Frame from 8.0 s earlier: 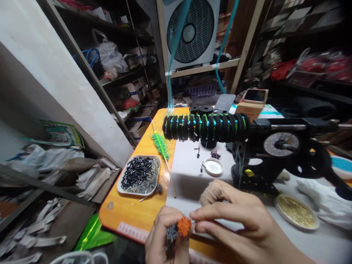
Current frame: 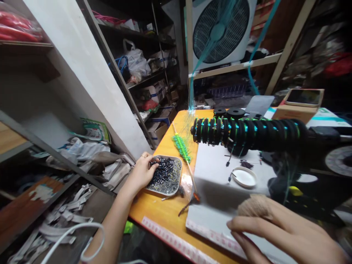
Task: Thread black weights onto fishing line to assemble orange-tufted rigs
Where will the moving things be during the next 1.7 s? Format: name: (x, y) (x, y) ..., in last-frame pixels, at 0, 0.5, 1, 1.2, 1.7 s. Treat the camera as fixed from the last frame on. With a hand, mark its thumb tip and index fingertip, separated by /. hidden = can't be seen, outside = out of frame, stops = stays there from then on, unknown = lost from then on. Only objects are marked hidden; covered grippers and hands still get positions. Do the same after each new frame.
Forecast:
gray bead stopper bunch: hidden hidden (188, 213) (189, 216) (198, 219)
left hand: (156, 163)/(159, 164) (162, 169)/(161, 171) (225, 235)/(213, 230) (225, 237)/(212, 233) (224, 230)/(217, 218)

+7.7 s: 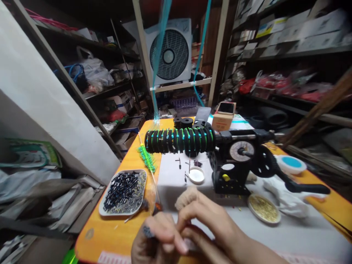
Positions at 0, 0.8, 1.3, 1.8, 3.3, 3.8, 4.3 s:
gray bead stopper bunch: hidden hidden (116, 228) (145, 209) hidden hidden hidden
right hand: (184, 224)/(182, 236) (201, 164)/(194, 166) (181, 245)/(176, 246) outside outside outside outside

